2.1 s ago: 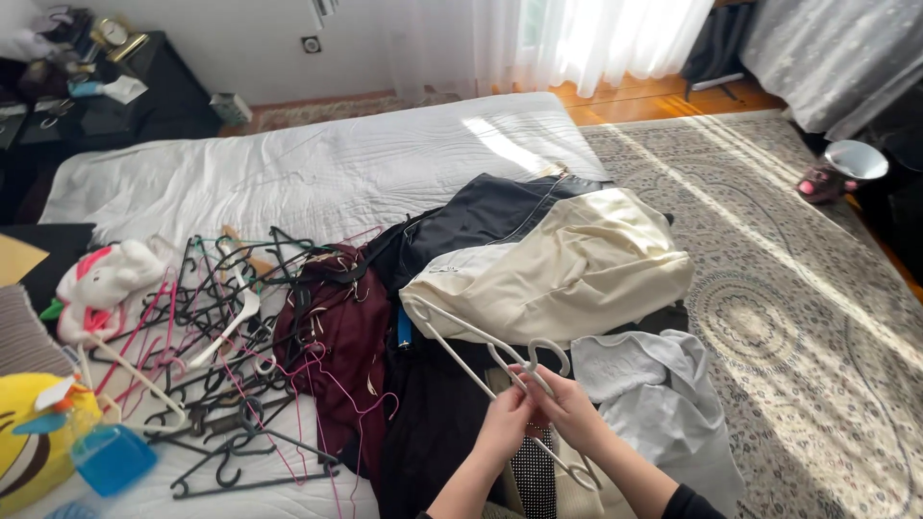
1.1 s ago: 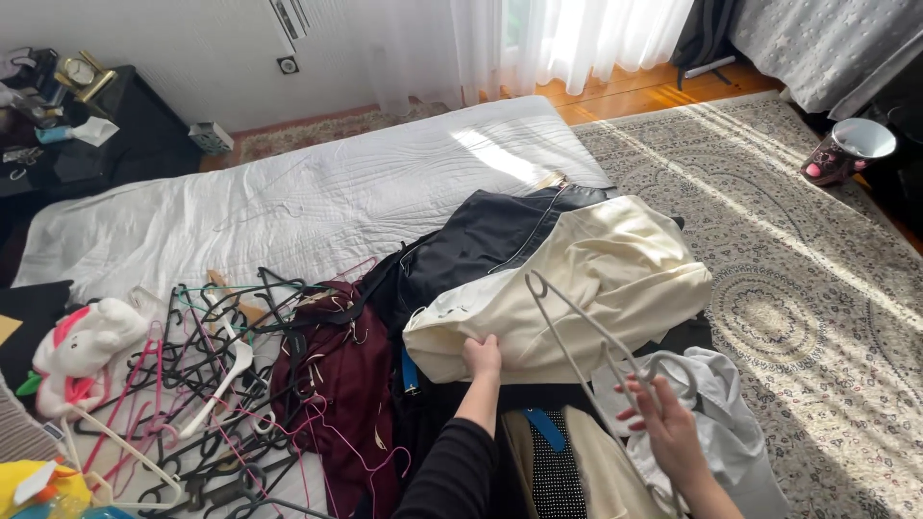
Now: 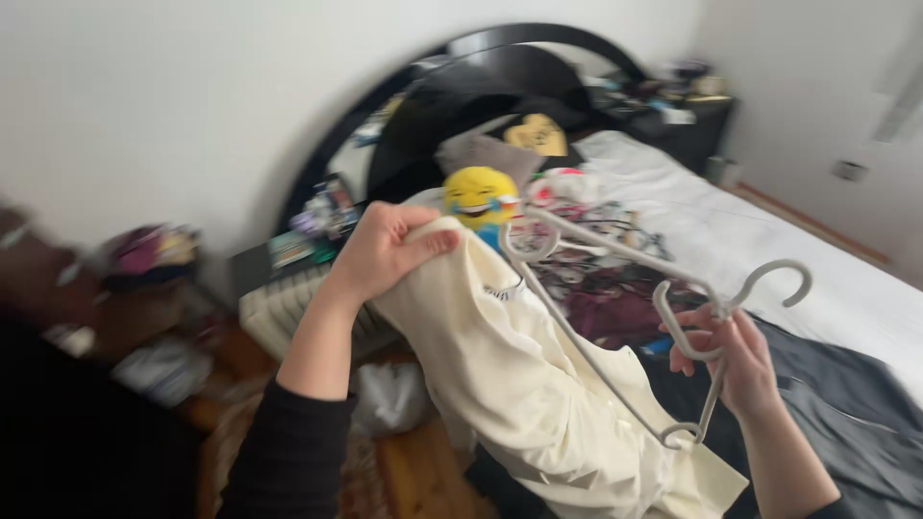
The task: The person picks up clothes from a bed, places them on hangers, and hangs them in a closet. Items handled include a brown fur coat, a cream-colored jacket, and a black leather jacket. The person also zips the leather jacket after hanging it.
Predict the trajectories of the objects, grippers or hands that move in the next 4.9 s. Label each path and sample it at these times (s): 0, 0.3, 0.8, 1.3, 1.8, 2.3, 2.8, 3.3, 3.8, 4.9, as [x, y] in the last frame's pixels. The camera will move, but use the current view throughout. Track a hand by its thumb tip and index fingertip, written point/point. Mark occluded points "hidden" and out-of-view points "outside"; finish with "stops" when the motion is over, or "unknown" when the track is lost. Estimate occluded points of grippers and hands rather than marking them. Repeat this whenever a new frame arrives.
white plastic hanger: [649, 320] [515, 327] outside outside outside hidden hidden hidden hidden hidden
left hand: [458, 235]/[442, 257] [262, 340]/[178, 374] outside unknown
right hand: [722, 324]/[695, 320] [591, 319]/[565, 320] [434, 518]/[395, 501] outside outside outside unknown

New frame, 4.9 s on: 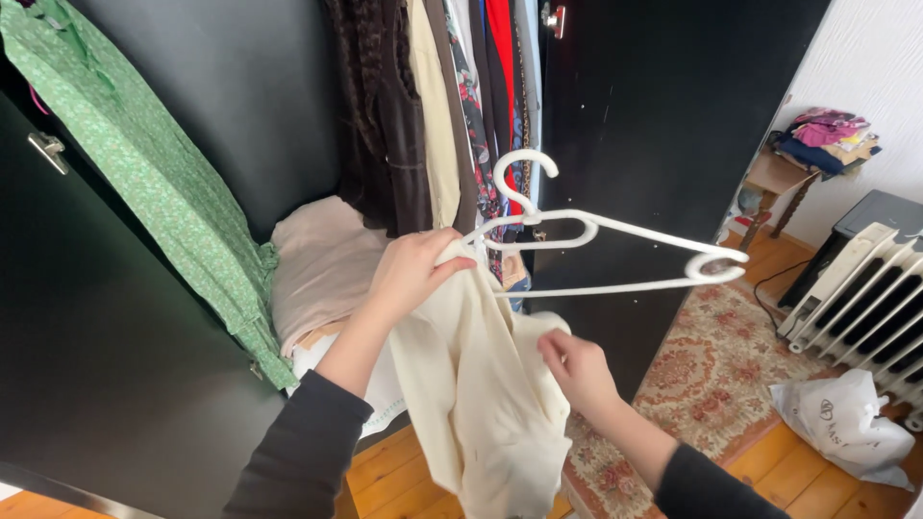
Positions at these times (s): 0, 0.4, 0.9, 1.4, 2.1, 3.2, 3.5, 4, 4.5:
white plastic hanger: [555, 248] [513, 249] [469, 222] [501, 209] [515, 212] [555, 235] [553, 231] [558, 147] [513, 120]
cream jacket: [483, 382] [469, 347] [473, 329] [490, 342] [474, 327] [535, 357] [539, 339] [517, 288] [467, 274]
left hand: [476, 265]/[461, 246] [435, 260]/[427, 238] [387, 244]/[374, 230] [426, 233]/[413, 219] [446, 219]/[435, 198] [415, 231]/[407, 252] [464, 256]/[451, 249] [414, 164]/[414, 144] [325, 85]/[334, 83]
right hand: [542, 346]/[541, 349] [541, 288]/[539, 275] [607, 202]/[596, 188] [608, 185]/[616, 174] [516, 221]/[519, 189] [529, 228]/[536, 237] [527, 216]/[534, 229] [541, 123]/[560, 135] [481, 91]/[517, 107]

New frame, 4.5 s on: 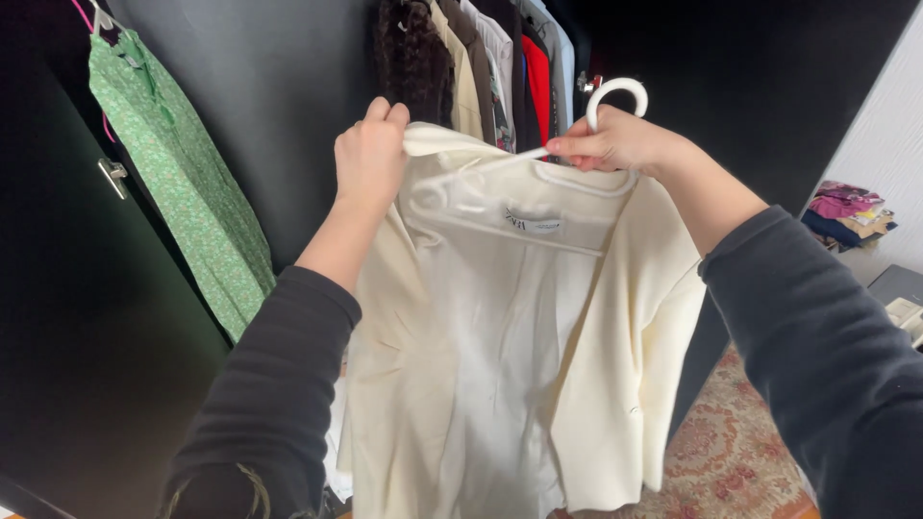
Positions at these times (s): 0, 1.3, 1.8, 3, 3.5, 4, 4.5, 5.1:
white plastic hanger: [570, 176] [549, 223] [538, 228] [385, 22] [383, 14] outside [399, 71] [399, 71]
cream jacket: [512, 324] [552, 327] [505, 367] [413, 166] [400, 151] [401, 125] [414, 142] [431, 151]
left hand: [387, 132]/[396, 130] [489, 265]/[455, 258] [456, 254]/[430, 247] [353, 52]/[328, 36] [373, 63]/[365, 61] [384, 61]/[374, 36] [387, 160]/[384, 153] [375, 213]/[374, 215]
right hand: [541, 146]/[574, 164] [520, 219]/[541, 215] [591, 251]/[596, 226] [423, 79]/[418, 60] [386, 46]/[390, 36] [403, 41]/[410, 30] [394, 101]/[383, 87] [428, 207]/[423, 188]

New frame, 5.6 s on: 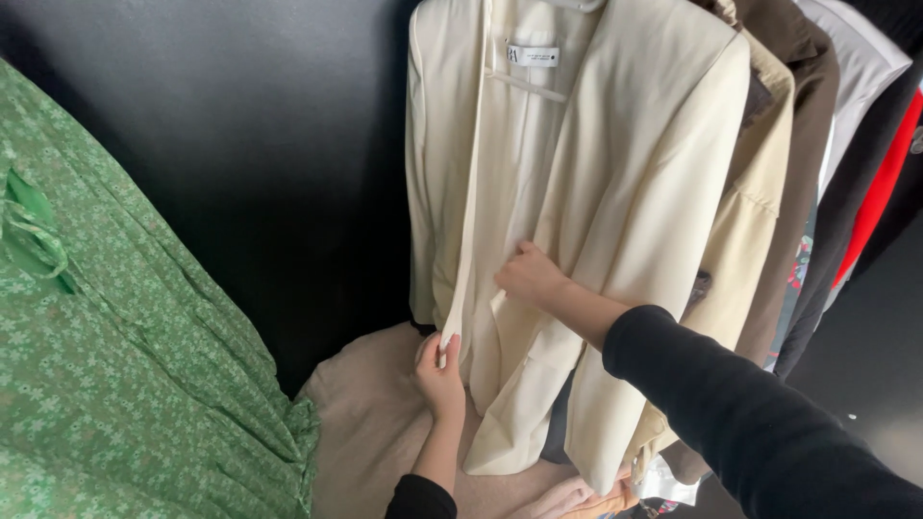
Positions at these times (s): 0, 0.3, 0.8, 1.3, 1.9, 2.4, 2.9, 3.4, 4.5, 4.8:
cream jacket: [562, 223] [557, 228] [564, 237] [557, 228] [551, 231] [548, 233] [548, 233] [551, 229] [547, 234] [546, 237]
left hand: [456, 338]/[446, 336] [501, 350]/[496, 341] [533, 353]/[535, 338] [499, 349]/[506, 329] [524, 322]/[515, 314] [502, 289]/[494, 297] [540, 327]/[517, 315] [538, 326]/[534, 313] [573, 448]/[567, 423] [538, 427]/[542, 434]
right hand: [507, 293]/[514, 287] [496, 302]/[505, 295] [517, 296]/[517, 282] [571, 323]/[571, 314] [537, 337]/[576, 306] [548, 322]/[566, 324] [547, 326]/[556, 337] [545, 325]/[554, 333] [561, 381]/[576, 382] [575, 383]/[590, 376]

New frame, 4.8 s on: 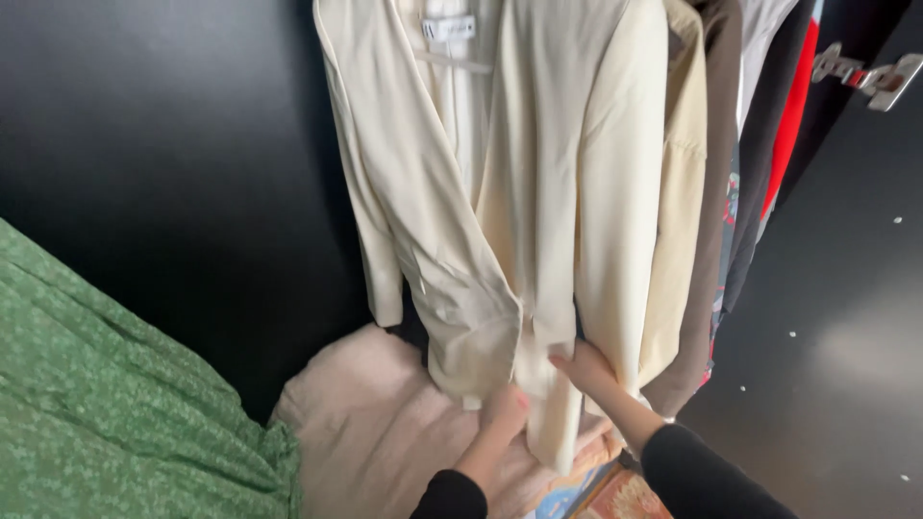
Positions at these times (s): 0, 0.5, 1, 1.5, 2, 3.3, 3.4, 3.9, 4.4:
cream jacket: [498, 216] [487, 202] [507, 193] [523, 216] hidden hidden hidden hidden hidden
left hand: [519, 406]/[524, 412] [532, 262]/[503, 242] [566, 288]/[566, 254] outside outside outside outside unknown
right hand: [548, 357]/[562, 347] [527, 292]/[534, 302] [576, 296]/[573, 276] outside outside unknown

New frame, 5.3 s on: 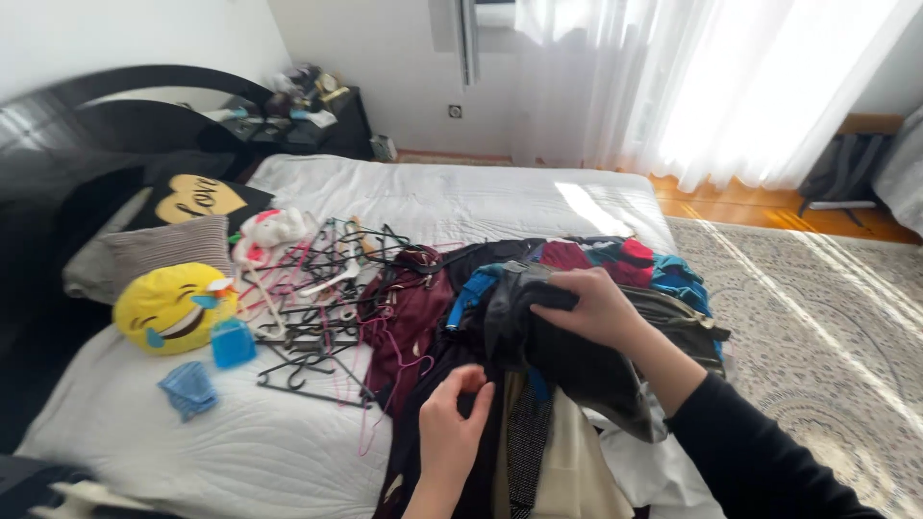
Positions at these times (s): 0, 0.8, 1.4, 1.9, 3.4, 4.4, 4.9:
black leather jacket: [570, 346] outside [235, 514] [291, 437] outside outside outside
dark gray plastic hanger: [312, 378] [312, 378] [306, 382] [337, 386] [291, 311] outside hidden
left hand: [489, 385]/[483, 375] outside outside [257, 434]/[248, 450] outside outside outside
right hand: [535, 307]/[563, 307] outside [342, 390]/[344, 387] [360, 372]/[362, 365] [308, 354]/[304, 341] outside unknown

